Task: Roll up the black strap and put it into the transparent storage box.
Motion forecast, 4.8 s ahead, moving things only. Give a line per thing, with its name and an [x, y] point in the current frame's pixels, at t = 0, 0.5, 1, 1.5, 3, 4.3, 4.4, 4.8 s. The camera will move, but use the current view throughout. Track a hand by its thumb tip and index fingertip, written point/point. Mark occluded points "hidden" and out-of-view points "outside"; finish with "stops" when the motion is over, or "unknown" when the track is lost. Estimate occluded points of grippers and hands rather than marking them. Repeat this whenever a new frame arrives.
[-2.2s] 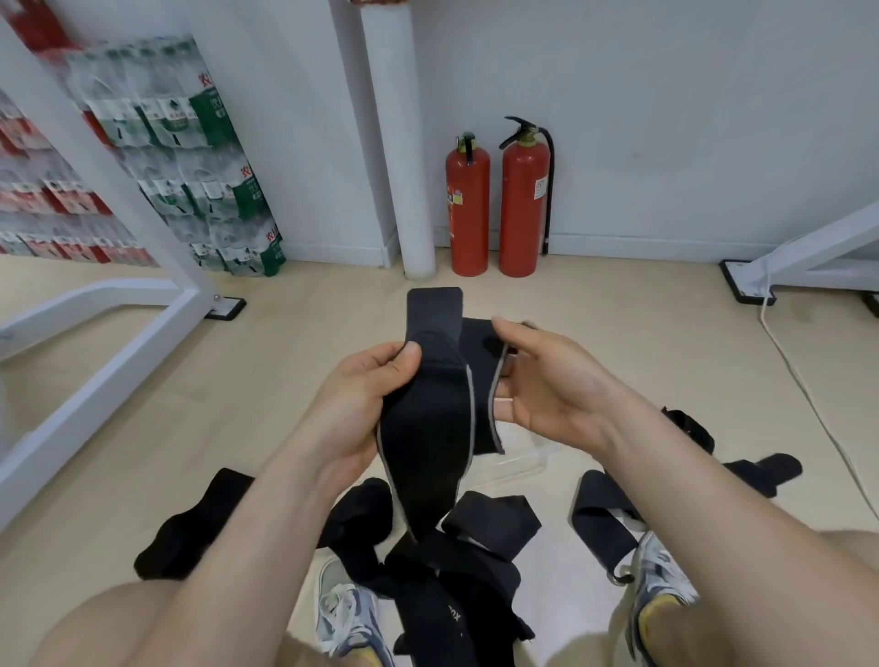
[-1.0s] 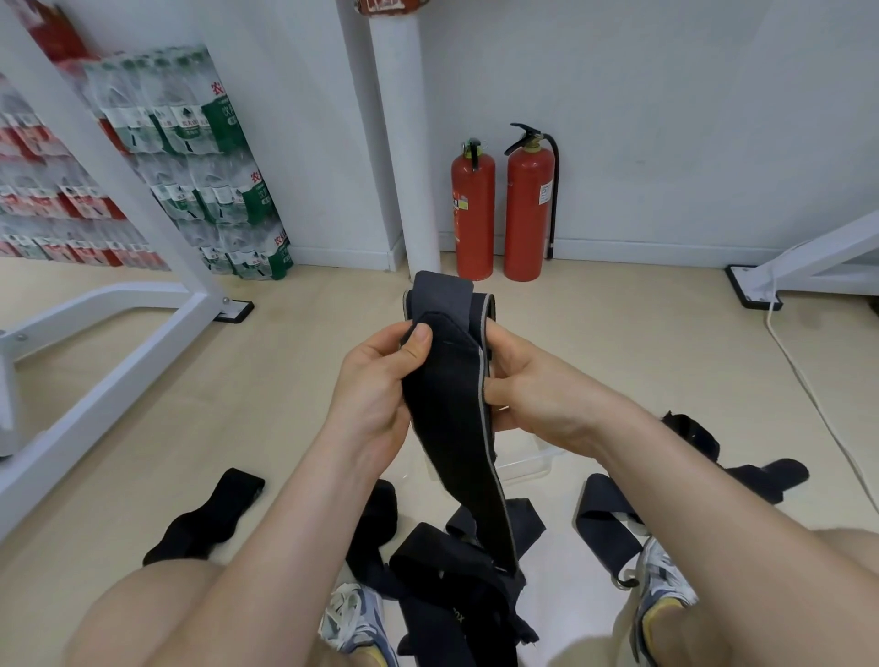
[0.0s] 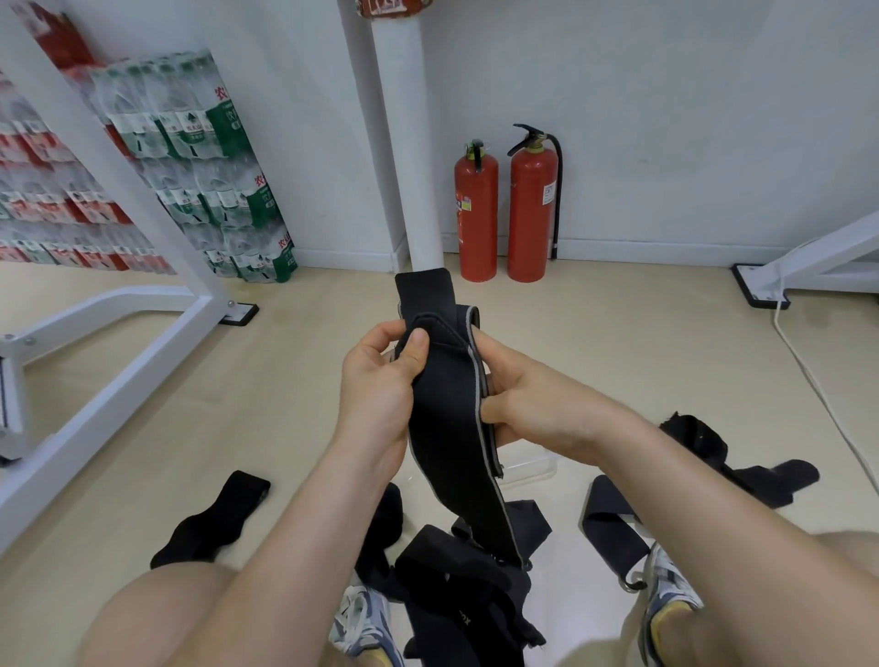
black strap with grey edging: [446, 392] [461, 389] [471, 407] [417, 351] [472, 393] [495, 377] [506, 389] [493, 335]
left hand: [423, 335]/[421, 325] [453, 337]/[464, 354] [457, 349]/[468, 352] [463, 336]/[461, 321] [451, 351]/[459, 340] [480, 440]/[492, 422] [464, 455]/[481, 437] [452, 363]/[450, 353]
right hand: [468, 407]/[420, 327] [472, 342]/[460, 349] [477, 341]/[478, 376] [444, 375]/[426, 357] [490, 357]/[494, 286] [528, 319]/[516, 297] [564, 314]/[549, 285] [472, 380]/[520, 275]

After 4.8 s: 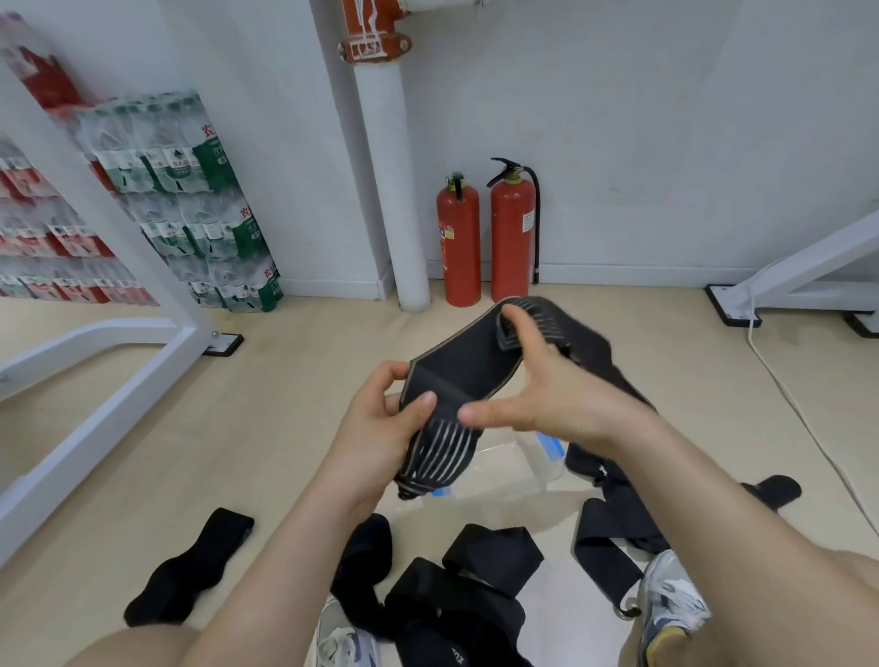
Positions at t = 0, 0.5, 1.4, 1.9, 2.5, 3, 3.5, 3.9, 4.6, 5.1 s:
black strap with grey edging: [474, 364] [473, 374] [466, 359] [462, 353] [448, 366] [449, 366] [442, 356] [443, 375] [449, 361] [448, 373]
left hand: [435, 394]/[432, 384] [420, 423]/[458, 361] [451, 416]/[447, 365] [440, 389]/[437, 381] [443, 409]/[441, 375] [440, 412]/[439, 393] [444, 392]/[414, 371] [442, 408]/[445, 378] [442, 397]/[415, 377] [444, 397]/[437, 388]
right hand: [454, 410]/[498, 305] [465, 386]/[494, 301] [463, 381]/[474, 319] [465, 386]/[491, 300] [449, 398]/[454, 326] [455, 389]/[470, 310] [444, 387]/[463, 305] [456, 386]/[463, 325] [458, 383]/[474, 305] [449, 387]/[464, 306]

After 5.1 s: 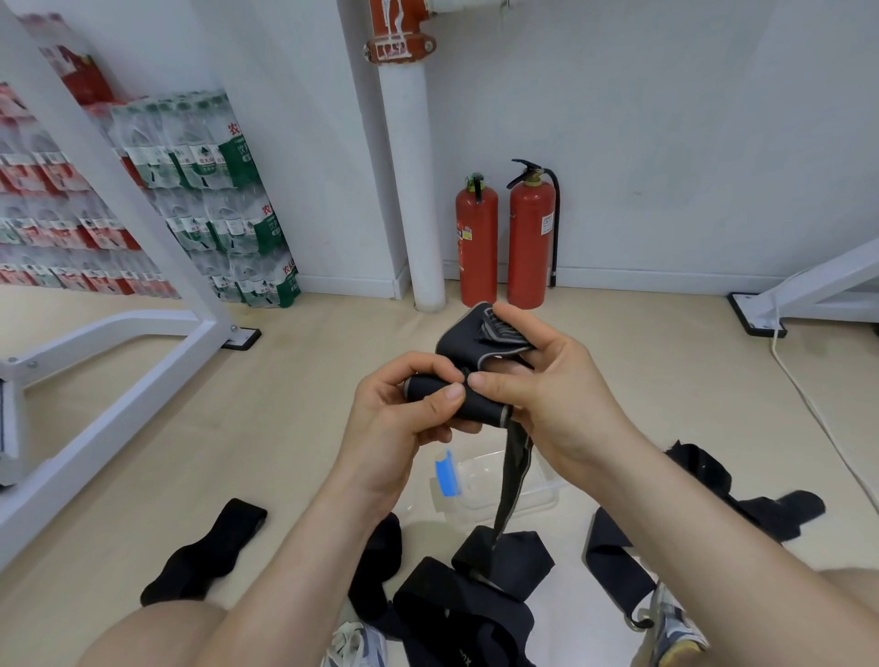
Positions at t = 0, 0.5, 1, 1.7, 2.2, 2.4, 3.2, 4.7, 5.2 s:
black strap with grey edging: [470, 371] [472, 372] [466, 392] [472, 373] [462, 385] [459, 388] [454, 391] [473, 419] [476, 417]
left hand: [466, 395]/[459, 386] [473, 375]/[461, 385] [463, 429]/[463, 387] [470, 408]/[454, 391] [474, 436]/[467, 391] [466, 427]/[457, 401] [466, 419]/[449, 384] [467, 441]/[480, 413] [479, 410]/[454, 393]
right hand: [470, 386]/[487, 305] [478, 381]/[483, 315] [472, 398]/[467, 328] [498, 371]/[502, 296] [466, 410]/[474, 315] [477, 409]/[469, 323] [466, 417]/[466, 325] [472, 382]/[462, 371] [478, 389]/[458, 372]

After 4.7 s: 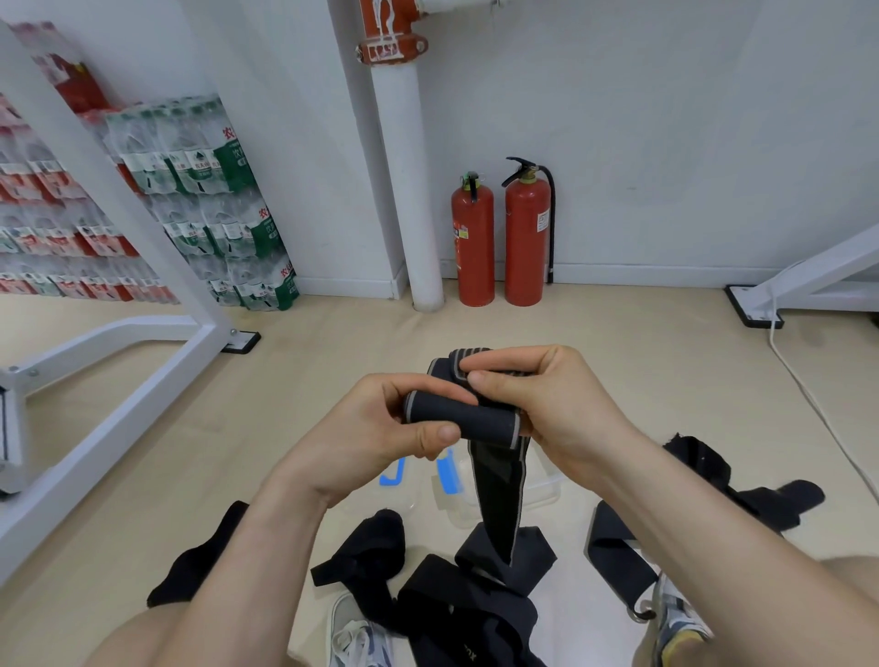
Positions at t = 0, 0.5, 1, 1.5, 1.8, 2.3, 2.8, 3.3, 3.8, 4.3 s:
black strap with grey edging: [470, 415] [472, 414] [469, 399] [471, 387] [493, 400] [501, 442] [493, 429] [485, 421] [479, 406] [465, 410]
left hand: [464, 438]/[476, 410] [475, 407]/[450, 390] [465, 402]/[456, 372] [458, 365]/[444, 397] [465, 382]/[475, 422] [486, 383]/[495, 355] [474, 365]/[486, 377] [472, 366]/[471, 353] [464, 388]/[472, 344] [447, 360]/[454, 352]
right hand: [468, 379]/[458, 368] [475, 386]/[454, 370] [475, 368]/[458, 362] [444, 383]/[446, 385] [463, 371]/[490, 338] [500, 423]/[484, 364] [487, 340]/[497, 359] [479, 343]/[478, 362] [483, 344]/[464, 360] [460, 355]/[466, 354]

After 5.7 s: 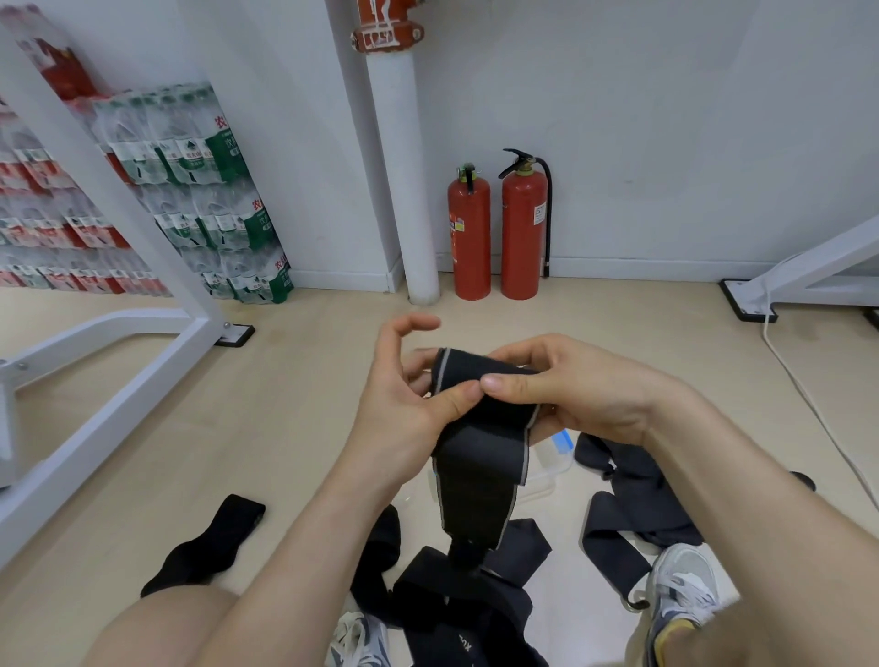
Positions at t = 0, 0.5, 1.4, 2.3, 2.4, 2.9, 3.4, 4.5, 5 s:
black strap with grey edging: [483, 410] [528, 348] [559, 375] [514, 373] [507, 383] [495, 396] [483, 389] [489, 387] [482, 392]
left hand: [482, 383]/[447, 329] [501, 410]/[481, 373] [523, 460]/[538, 449] [482, 319]/[498, 323] [494, 331]/[498, 335] [485, 347]/[481, 335] [466, 369]/[478, 326] [473, 381]/[481, 336] [481, 354]/[475, 333]
right hand: [478, 381]/[463, 389] [547, 331]/[508, 314] [573, 291]/[575, 254] [502, 368]/[491, 325] [499, 374]/[492, 332] [483, 331]/[482, 323] [481, 331]/[466, 342] [481, 332]/[476, 337] [484, 325]/[471, 338]

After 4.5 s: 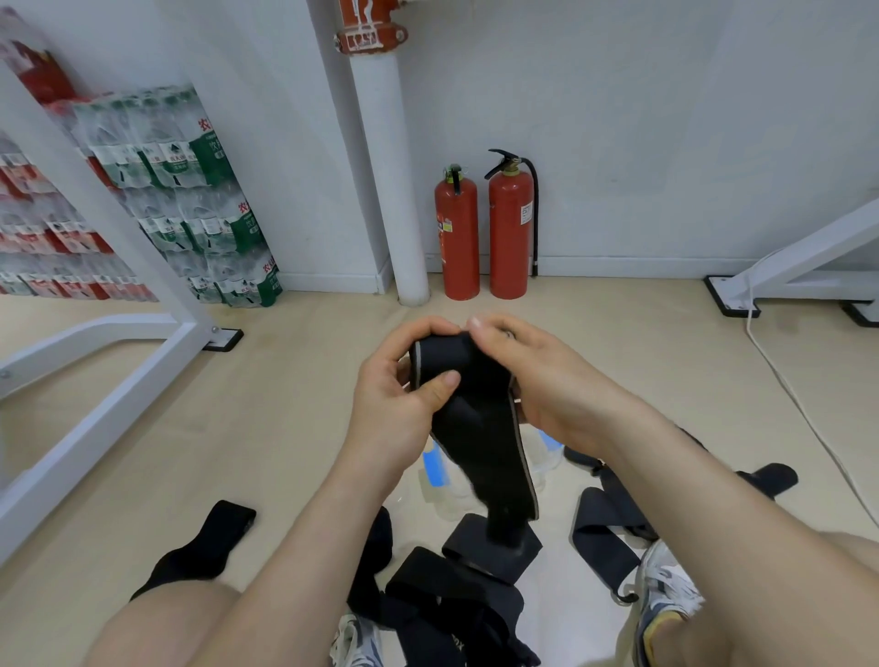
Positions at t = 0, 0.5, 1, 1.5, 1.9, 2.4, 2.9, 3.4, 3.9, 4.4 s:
black strap with grey edging: [470, 385] [463, 390] [469, 388] [467, 390] [469, 382] [475, 388] [481, 369] [501, 345] [455, 368] [445, 376]
left hand: [455, 379]/[461, 334] [461, 353]/[456, 332] [463, 344]/[460, 340] [458, 341]/[458, 341] [459, 339]/[455, 324] [454, 337]/[457, 323] [496, 388]/[460, 345] [457, 436]/[502, 385] [443, 355]/[456, 345] [435, 343]/[441, 334]
right hand: [461, 331]/[457, 336] [464, 323]/[452, 337] [463, 328]/[459, 339] [463, 328]/[458, 339] [467, 321]/[464, 333] [466, 326]/[465, 337] [477, 322]/[485, 305] [495, 330]/[501, 293] [463, 382]/[449, 351] [445, 369]/[443, 374]

